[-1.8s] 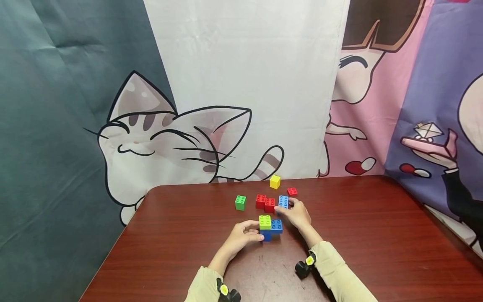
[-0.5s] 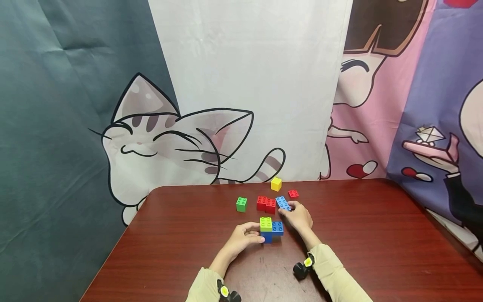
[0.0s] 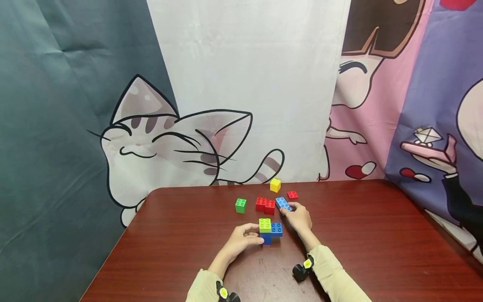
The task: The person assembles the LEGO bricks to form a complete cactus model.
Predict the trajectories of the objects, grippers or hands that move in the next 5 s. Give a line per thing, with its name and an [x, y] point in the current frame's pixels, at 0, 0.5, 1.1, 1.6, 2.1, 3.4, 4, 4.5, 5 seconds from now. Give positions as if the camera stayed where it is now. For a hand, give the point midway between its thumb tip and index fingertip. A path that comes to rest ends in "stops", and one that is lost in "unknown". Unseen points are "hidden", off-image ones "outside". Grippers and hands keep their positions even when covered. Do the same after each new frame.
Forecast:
light blue long brick: [283, 205] [284, 203] [287, 198] [286, 195] [283, 194] [271, 194] [266, 198] [261, 205] [258, 215]
right hand: [287, 207] [288, 205] [291, 200] [290, 196] [287, 194] [276, 194] [271, 198] [265, 205] [262, 215]

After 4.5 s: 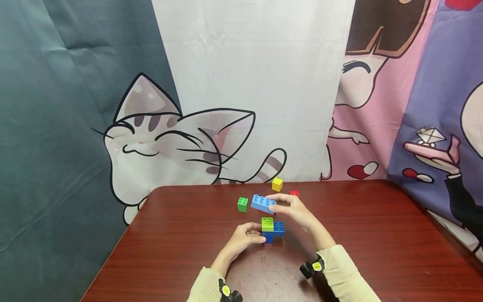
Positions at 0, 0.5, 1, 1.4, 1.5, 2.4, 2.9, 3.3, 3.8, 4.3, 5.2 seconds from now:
light blue long brick: [263, 204] [261, 214] [261, 216] stops
right hand: [268, 204] [265, 214] [264, 217] [264, 218] stops

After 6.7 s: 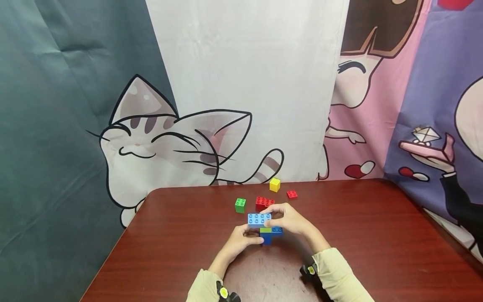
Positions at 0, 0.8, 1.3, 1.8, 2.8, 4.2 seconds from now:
left hand: [263, 233] [262, 233] [262, 233] [262, 233] [251, 224] [256, 206]

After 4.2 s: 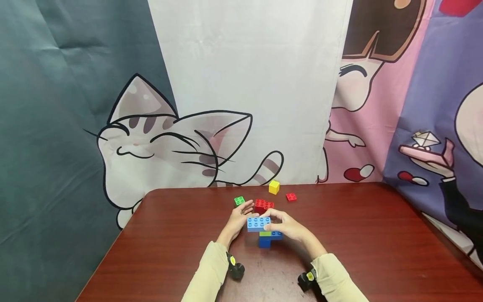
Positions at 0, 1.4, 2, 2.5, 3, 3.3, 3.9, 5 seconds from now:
red square brick: [260, 206] [259, 207] [243, 208] [244, 207] [248, 214] stops
left hand: [255, 208] [256, 207] [240, 208] [242, 205] [247, 215] [250, 217] stops

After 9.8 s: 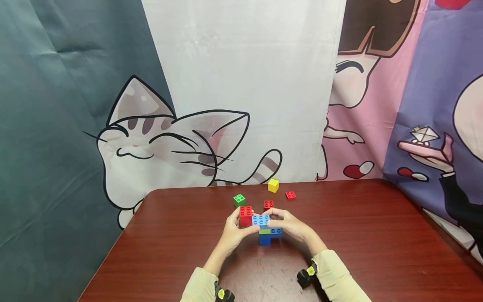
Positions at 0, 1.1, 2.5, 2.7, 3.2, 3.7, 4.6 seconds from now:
flat red square plate: [291, 195] [291, 195] [288, 196] [287, 196] [292, 197] [292, 204] [286, 203]
right hand: [264, 221] [295, 196] [288, 197] [287, 198] [292, 198] [291, 204] [284, 201]

